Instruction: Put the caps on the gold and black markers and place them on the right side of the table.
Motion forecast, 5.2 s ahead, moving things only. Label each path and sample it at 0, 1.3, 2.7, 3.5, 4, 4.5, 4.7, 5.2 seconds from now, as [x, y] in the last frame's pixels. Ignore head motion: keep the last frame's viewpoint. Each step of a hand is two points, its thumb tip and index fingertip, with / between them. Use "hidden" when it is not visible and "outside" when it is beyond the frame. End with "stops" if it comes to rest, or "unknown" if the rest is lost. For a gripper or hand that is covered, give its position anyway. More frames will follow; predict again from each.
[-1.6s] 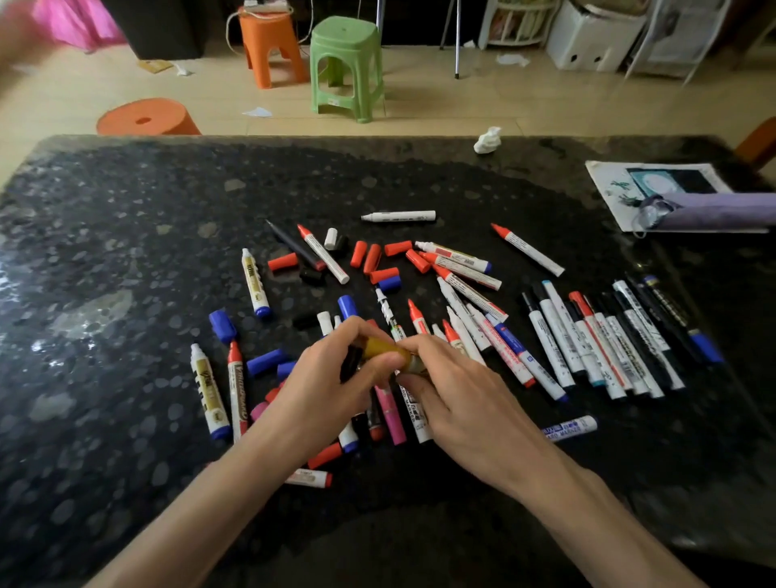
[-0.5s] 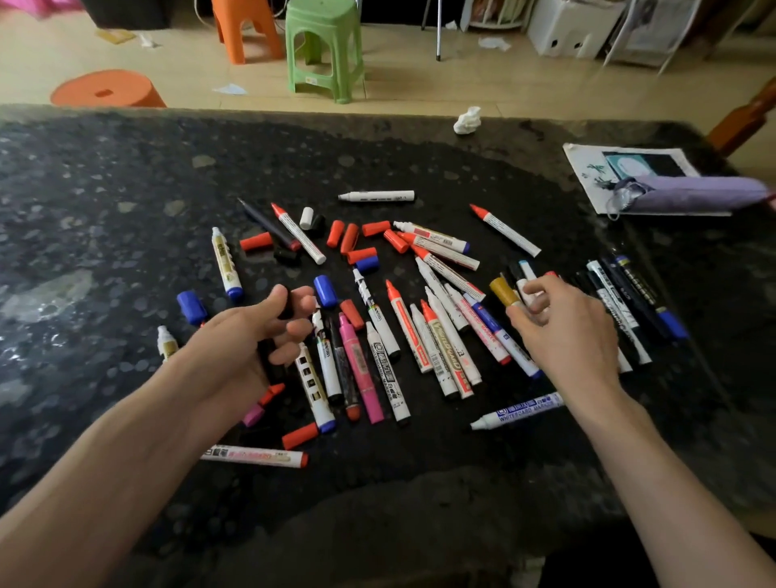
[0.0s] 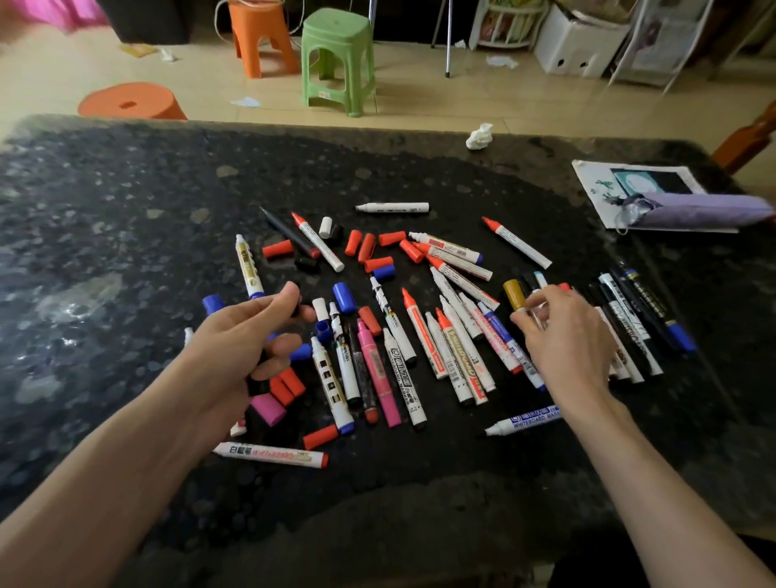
gold marker with gold cap: [521, 308] [527, 325] stops
slim black-and-white marker: [392, 320] [386, 320] [439, 333] [564, 305] [562, 308] [569, 323] stops
black marker cap: hidden [312, 329] [384, 307] [554, 282] stops
left hand: [297, 289]/[314, 309] [309, 338]/[312, 322] [347, 341]/[362, 294] [340, 346]/[356, 279] [336, 325]/[326, 278] [297, 305]/[325, 312] [292, 324]/[321, 311] [284, 319]/[295, 308]
right hand: [518, 310]/[534, 299] [417, 322]/[399, 309] [435, 337]/[430, 322] [571, 320]/[579, 318] [555, 314]/[574, 294] [367, 356]/[385, 356] [365, 364]/[378, 363] [381, 368]/[381, 367]

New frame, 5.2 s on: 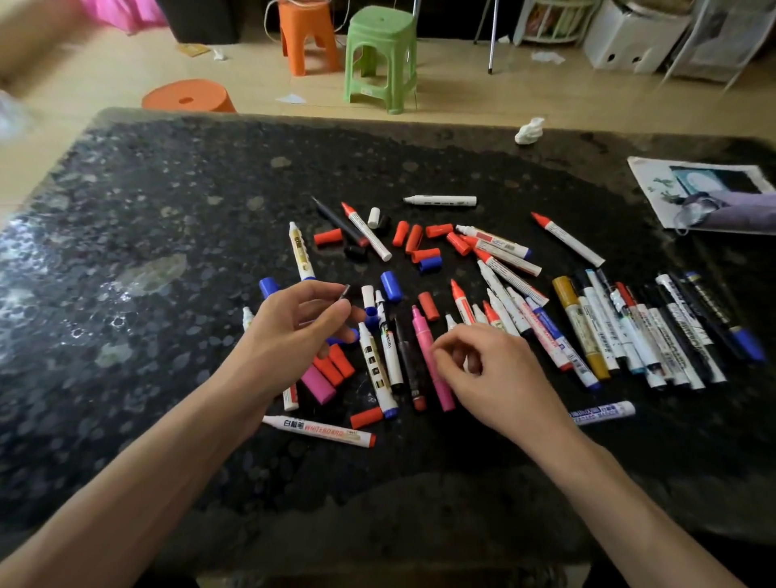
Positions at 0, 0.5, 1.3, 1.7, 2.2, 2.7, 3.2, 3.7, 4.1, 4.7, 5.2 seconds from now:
slim black-and-white marker: [388, 342] [388, 342] [444, 308] [437, 317] [435, 317] [434, 325] [519, 315] [634, 317] [603, 307] [614, 319] [614, 319]
black marker cap: [343, 293] [350, 296] [361, 311] [363, 320] [363, 317] [363, 307] [477, 274] [614, 280] [592, 279] [594, 281] hidden
left hand: [343, 301]/[352, 291] [349, 301]/[358, 290] [351, 315]/[356, 303] [366, 330]/[368, 314] [359, 322]/[375, 306] [360, 312]/[377, 297] [427, 297]/[439, 241] [419, 292]/[447, 266] [409, 287]/[433, 262] [387, 289]/[417, 268] [386, 296]/[414, 278]
right hand: [431, 356]/[431, 355] [379, 352]/[402, 355] [484, 307]/[469, 295] [474, 317]/[458, 302] [473, 317]/[457, 298] [463, 331]/[445, 312] [525, 336]/[524, 332] [632, 335]/[649, 318] [594, 320]/[615, 284] [653, 320]/[626, 298] [583, 423]/[577, 400]

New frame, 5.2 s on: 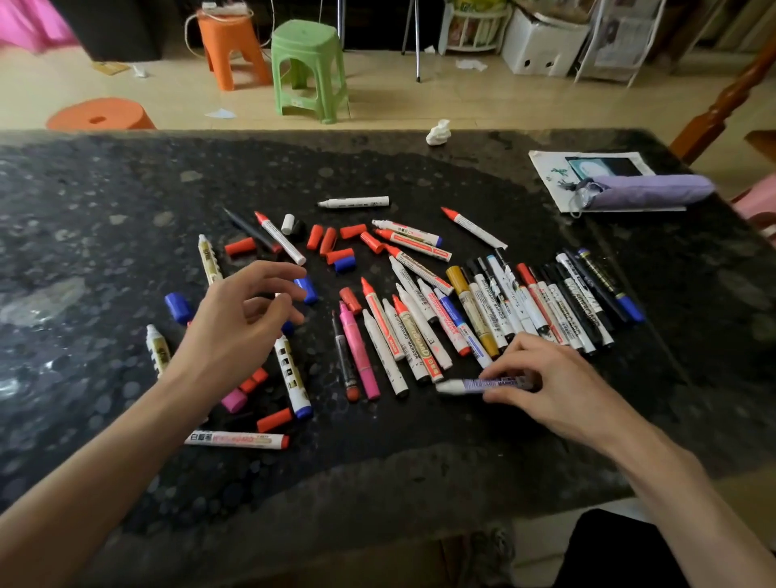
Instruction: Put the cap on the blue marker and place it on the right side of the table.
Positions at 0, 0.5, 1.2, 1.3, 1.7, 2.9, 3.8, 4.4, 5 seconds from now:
white marker with blue lettering: [485, 384] [307, 327] [96, 304] [102, 311] [126, 326] [122, 305] [135, 330] [143, 331] [226, 319]
blue marker cap: [306, 290] [306, 290] [303, 288] [307, 287] [298, 302] [323, 319] [322, 350] stops
blue marker cap: hidden [284, 319] [284, 319] [284, 319] [284, 319] [284, 319] [292, 310] [266, 323] [317, 304]
left hand: [282, 296]/[306, 276] [323, 345]/[344, 345] [153, 297]/[181, 314] [161, 308]/[189, 315] [198, 324]/[206, 318] [169, 307]/[177, 317] [194, 332]/[208, 322] [205, 331]/[229, 320] [269, 323]/[287, 311]
right hand: [485, 396]/[479, 376] [329, 343]/[323, 335] [301, 298]/[303, 276] [298, 295]/[309, 277] [293, 311]/[280, 287] [312, 324]/[312, 305] [283, 321]/[266, 294] [255, 331]/[251, 305] [308, 313]/[303, 300]

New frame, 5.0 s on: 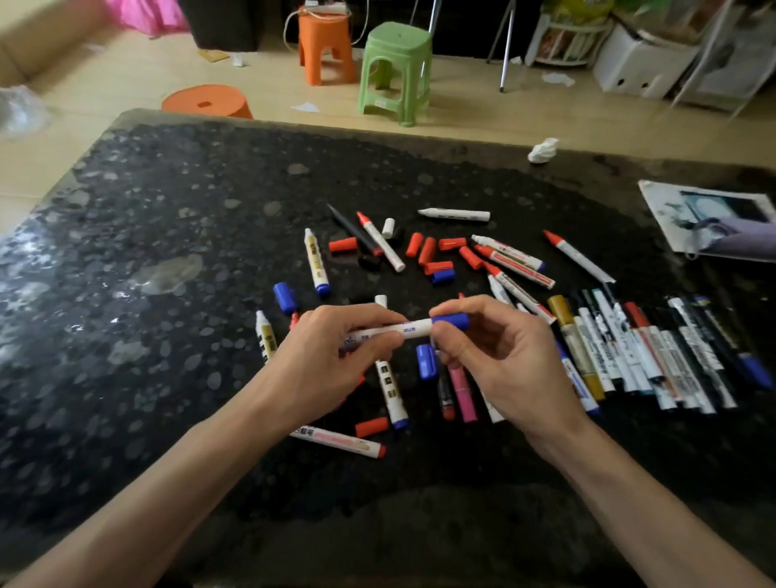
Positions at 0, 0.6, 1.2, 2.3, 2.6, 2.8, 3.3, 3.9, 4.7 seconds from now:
white marker with blue lettering: [390, 332] [618, 343] hidden [621, 354] stops
blue marker cap: [427, 361] [427, 361] [427, 361] [427, 361] [403, 361] [405, 357] [397, 343] [396, 330] [409, 320]
blue marker cap: [450, 323] [605, 300] hidden [603, 311] stops
blue-and-white marker: [575, 377] [575, 377] [575, 377] [377, 319] [295, 320] [296, 339] [313, 337] [319, 328] [330, 323]
left hand: [396, 334]/[413, 324] [448, 320]/[467, 289] [376, 296]/[399, 276] [378, 337]/[391, 336] [283, 326]/[291, 332] [276, 346]/[292, 341] [293, 339]/[318, 327] [298, 332]/[324, 318] [309, 326]/[330, 309]
right hand: [437, 330]/[433, 315] [607, 312]/[612, 299] [544, 310]/[552, 307] [395, 303]/[390, 298] [391, 371]/[398, 339] [396, 363]/[397, 338] [383, 355]/[386, 333] [391, 342]/[384, 313] [401, 333]/[392, 307]

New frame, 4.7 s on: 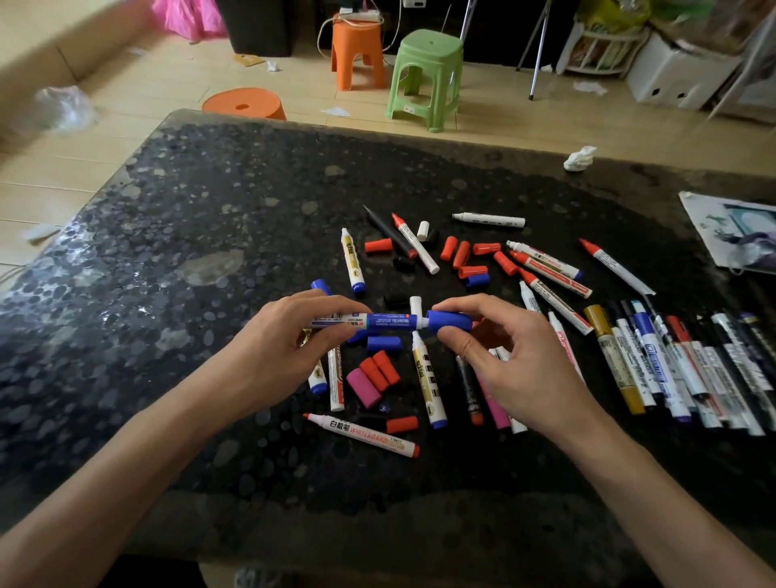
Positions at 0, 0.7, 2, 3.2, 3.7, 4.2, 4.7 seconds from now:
blue marker cap: [450, 321] [444, 329] [431, 346] stops
blue-and-white marker: [367, 321] [372, 326] [327, 302] [436, 306] [479, 324] [682, 342] [637, 345]
blue marker cap: [478, 280] [478, 280] [479, 281] [504, 310] [544, 311] [673, 300] [621, 320]
left hand: [351, 323]/[371, 307] [356, 329]/[380, 314] [323, 311]/[322, 320] [436, 311]/[456, 304] [481, 326]/[496, 330] [562, 358]/[574, 325] [523, 329]/[541, 303]
right hand: [442, 334]/[433, 307] [437, 337]/[428, 310] [482, 284]/[480, 268] [509, 321]/[506, 297] [541, 316]/[537, 305] [681, 312]/[667, 321] [613, 334]/[636, 327]

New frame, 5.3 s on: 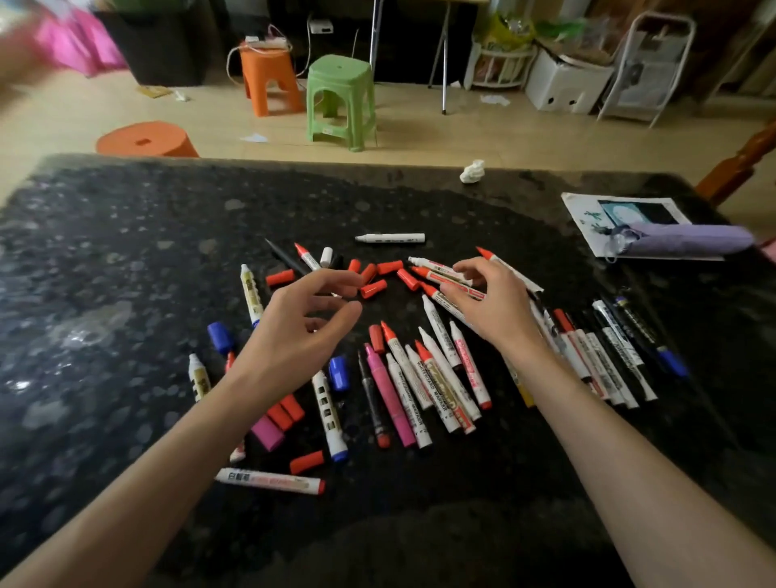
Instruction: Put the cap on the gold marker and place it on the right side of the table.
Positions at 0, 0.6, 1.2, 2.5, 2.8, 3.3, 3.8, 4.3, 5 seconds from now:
white marker with gold label: [441, 269] [434, 265] [396, 254] [187, 396] [185, 388] [139, 379] [187, 395] [257, 390] [306, 379]
blue marker cap: [261, 372] [261, 372] [261, 372] [261, 372] [261, 372] [259, 372] [295, 367] [336, 379] [371, 371]
left hand: [355, 304]/[367, 282] [350, 297]/[360, 279] [341, 302]/[352, 282] [200, 395]/[215, 367] [197, 392]/[213, 366] [157, 380]/[166, 356] [203, 401]/[206, 379] [272, 401]/[284, 381] [316, 383]/[334, 363]
right hand: [441, 285]/[453, 270] [445, 258]/[442, 253] [397, 249]/[400, 250] [348, 376]/[343, 343] [336, 394]/[328, 347] [246, 370]/[250, 344] [286, 378]/[274, 353] [330, 397]/[319, 363] [359, 380]/[349, 353]

